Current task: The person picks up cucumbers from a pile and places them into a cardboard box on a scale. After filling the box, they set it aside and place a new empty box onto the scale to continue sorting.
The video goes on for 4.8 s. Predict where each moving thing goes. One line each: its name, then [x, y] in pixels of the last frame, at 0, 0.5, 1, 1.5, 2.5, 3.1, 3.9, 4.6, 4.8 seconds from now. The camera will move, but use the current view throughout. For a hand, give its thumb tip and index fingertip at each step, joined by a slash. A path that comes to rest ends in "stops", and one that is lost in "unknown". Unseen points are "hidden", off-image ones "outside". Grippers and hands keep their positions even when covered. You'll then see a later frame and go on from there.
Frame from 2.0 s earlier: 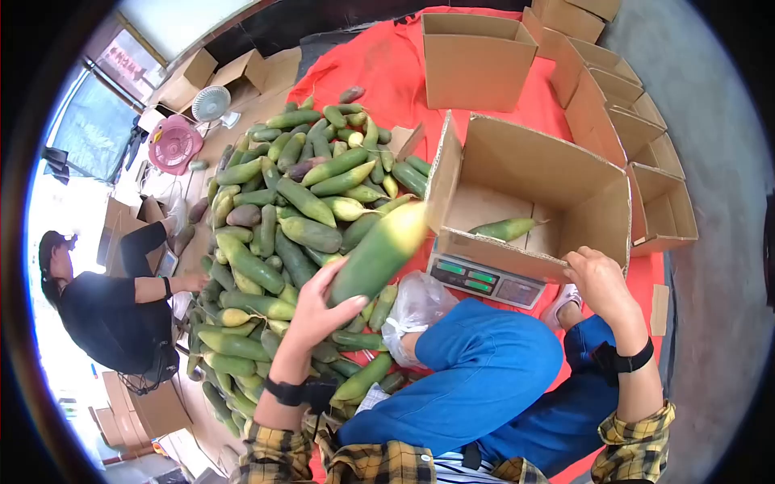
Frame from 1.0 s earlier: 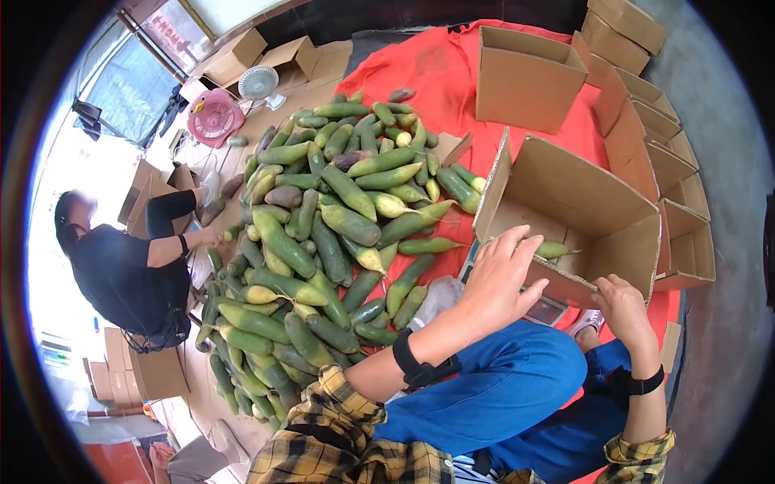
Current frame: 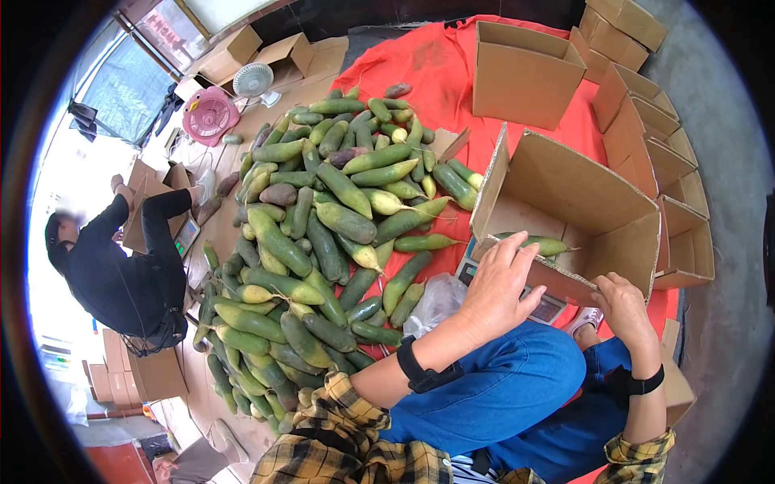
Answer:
empty cardboard box: [673, 390] [673, 390] [673, 390] [606, 440] [674, 359] [678, 315] stops
left hand: [538, 289]/[535, 245] [554, 330]/[559, 279] [563, 411]/[600, 365] [550, 393]/[582, 351] [551, 394]/[585, 354] [550, 400]/[581, 364] [572, 427]/[607, 395] [570, 437]/[603, 402] [501, 386]/[513, 352]
right hand: [597, 297]/[598, 288] [597, 296]/[600, 288] [704, 360]/[717, 343] [603, 467]/[606, 471] [695, 355]/[689, 352] [680, 363]/[679, 353] [583, 293]/[590, 285] [587, 292]/[591, 284] [591, 290]/[595, 285]

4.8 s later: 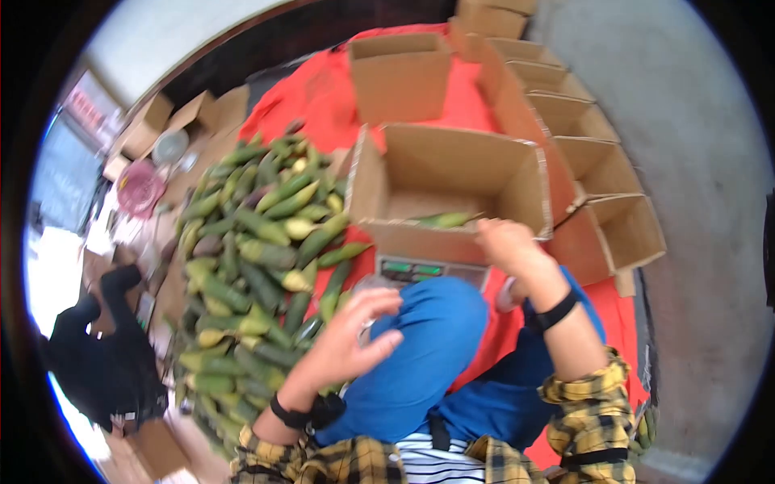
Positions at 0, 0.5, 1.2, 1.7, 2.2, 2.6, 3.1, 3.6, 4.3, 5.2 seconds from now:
slender green cucumber: hidden [320, 346] [331, 351] [321, 221] [475, 214] stops
thick green cucumber with thin tail: hidden [248, 360] [248, 360] [248, 360] [248, 360] [248, 360] [248, 360] [248, 360] [248, 360] [262, 373]
left hand: [394, 339]/[394, 306] [307, 372]/[296, 361] [320, 357]/[315, 346] [285, 257]/[273, 232] [374, 245]/[366, 210] [312, 384]/[304, 371] [315, 376]/[306, 362] [318, 379]/[309, 367] [258, 354]/[250, 348] [263, 363]/[243, 352]
right hand: [483, 239]/[488, 234] [481, 239]/[488, 233] [480, 238]/[488, 233] [481, 241]/[488, 236] [481, 243]/[487, 239] [481, 241]/[488, 235] [474, 241]/[476, 221] [468, 245]/[466, 219] stops

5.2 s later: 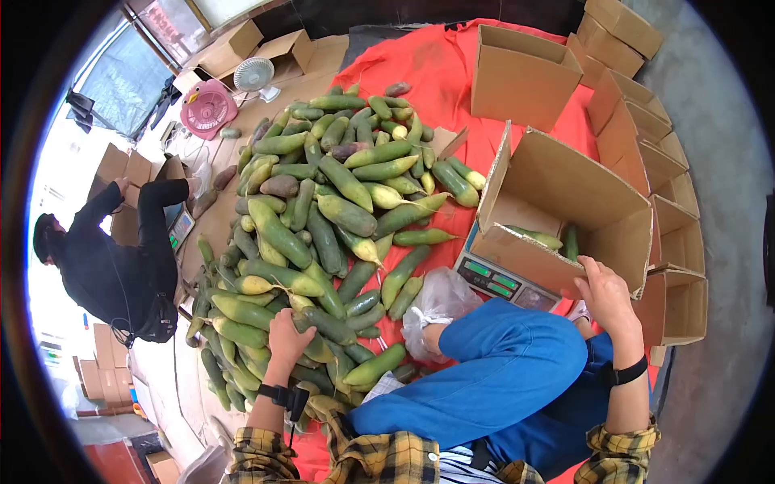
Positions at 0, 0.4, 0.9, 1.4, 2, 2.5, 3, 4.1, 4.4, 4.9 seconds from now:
thick green cucumber with thin tail: [309, 341] [310, 341] [547, 195] [550, 221] stops
dark green cucumber: [327, 323] [327, 323] [327, 323] [327, 323] [328, 328] [337, 330] [385, 280] [507, 217] stops
light green cucumber: [375, 364] [375, 364] [375, 364] [375, 364] [375, 364] [375, 364] [375, 364] [375, 364] [380, 364] [367, 345]
left hand: [313, 330]/[292, 313] [333, 353]/[318, 329] [550, 233]/[520, 179] [426, 325]/[419, 300] [320, 327]/[322, 311] [330, 331]/[334, 322] [381, 301]/[388, 261] [364, 370]/[360, 352] [371, 385]/[366, 360] [359, 360]/[362, 354]

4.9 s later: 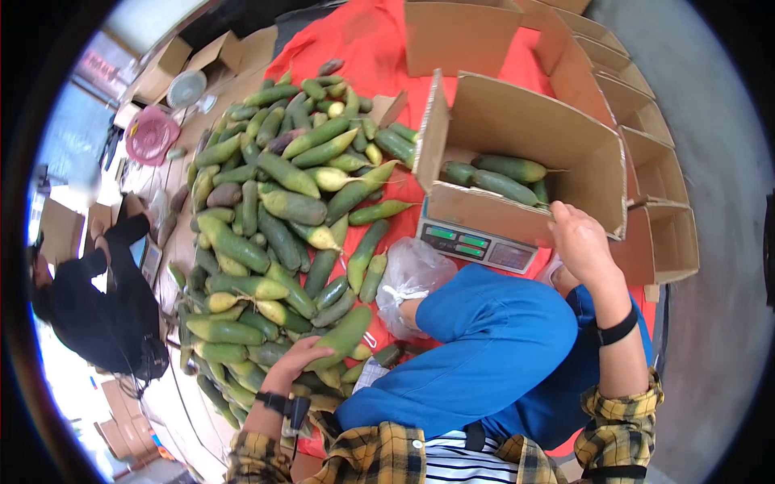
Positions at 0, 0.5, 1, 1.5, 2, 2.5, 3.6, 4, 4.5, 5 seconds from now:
light green cucumber: [340, 338] [519, 150] [523, 177] stops
green cucumber with yellow end: [247, 287] [247, 287] [247, 287] [247, 287] [222, 284] [522, 173] hidden hidden hidden hidden
curved dark green cucumber: hidden hidden hidden hidden hidden hidden [235, 248] [236, 245] [233, 254] [479, 144]
left hand: [334, 355]/[337, 347] [476, 189]/[477, 110] [319, 332]/[311, 315] [235, 302]/[234, 299] [185, 272]/[190, 273] [397, 149]/[393, 146] [323, 308]/[311, 293] [244, 260]/[227, 239] [248, 266]/[221, 244] [468, 136]/[434, 104]

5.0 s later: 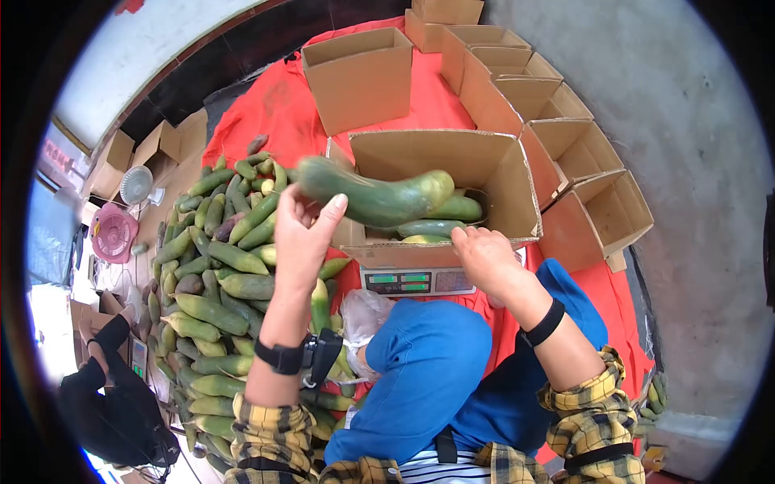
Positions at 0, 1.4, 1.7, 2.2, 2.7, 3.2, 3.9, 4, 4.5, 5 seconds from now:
curved dark green cucumber: [373, 197] [374, 215] stops
glossy green cucumber with pale tip: hidden [336, 324] [290, 328] [433, 225] stops
large dull green cucumber: hidden hidden hidden hidden hidden hidden [266, 263] [444, 155] [432, 197] [432, 197]
left hand: [336, 207]/[310, 185] [329, 328]/[329, 333] [286, 357]/[285, 343] [327, 277]/[306, 253] [315, 382]/[311, 384] [328, 352]/[319, 362] [315, 305]/[270, 267] [372, 237]/[319, 193] [237, 359]/[208, 345] [200, 409]/[170, 395]

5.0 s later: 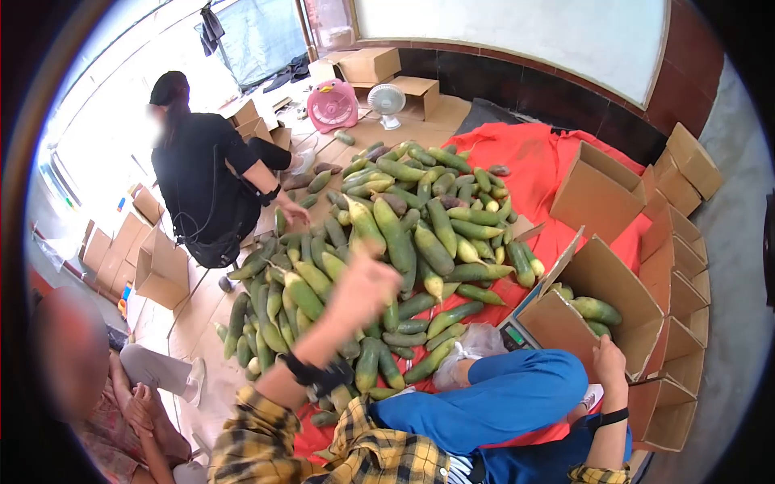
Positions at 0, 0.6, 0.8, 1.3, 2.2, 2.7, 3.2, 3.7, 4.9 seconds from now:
open cardboard box with worn edges: [591, 309] [591, 309] [591, 309] [591, 309] [591, 309] [591, 309] [591, 309] [602, 312] outside
large dull green cucumber: [595, 311] [595, 311] [595, 311] [595, 311] [595, 311] [595, 311] [595, 311] [595, 311] outside
left hand: [384, 276]/[378, 244] [558, 381]/[581, 331] [545, 371]/[568, 328] [538, 322]/[549, 303] [320, 233]/[323, 228] [521, 312]/[533, 280] [634, 270]/[628, 258] [561, 263]/[545, 255] outside
right hand: [595, 350]/[602, 345] [596, 352]/[605, 333] [605, 332]/[610, 317] [461, 318]/[461, 309] [486, 326]/[500, 292] [528, 367]/[555, 329] outside [670, 361]/[658, 381] outside

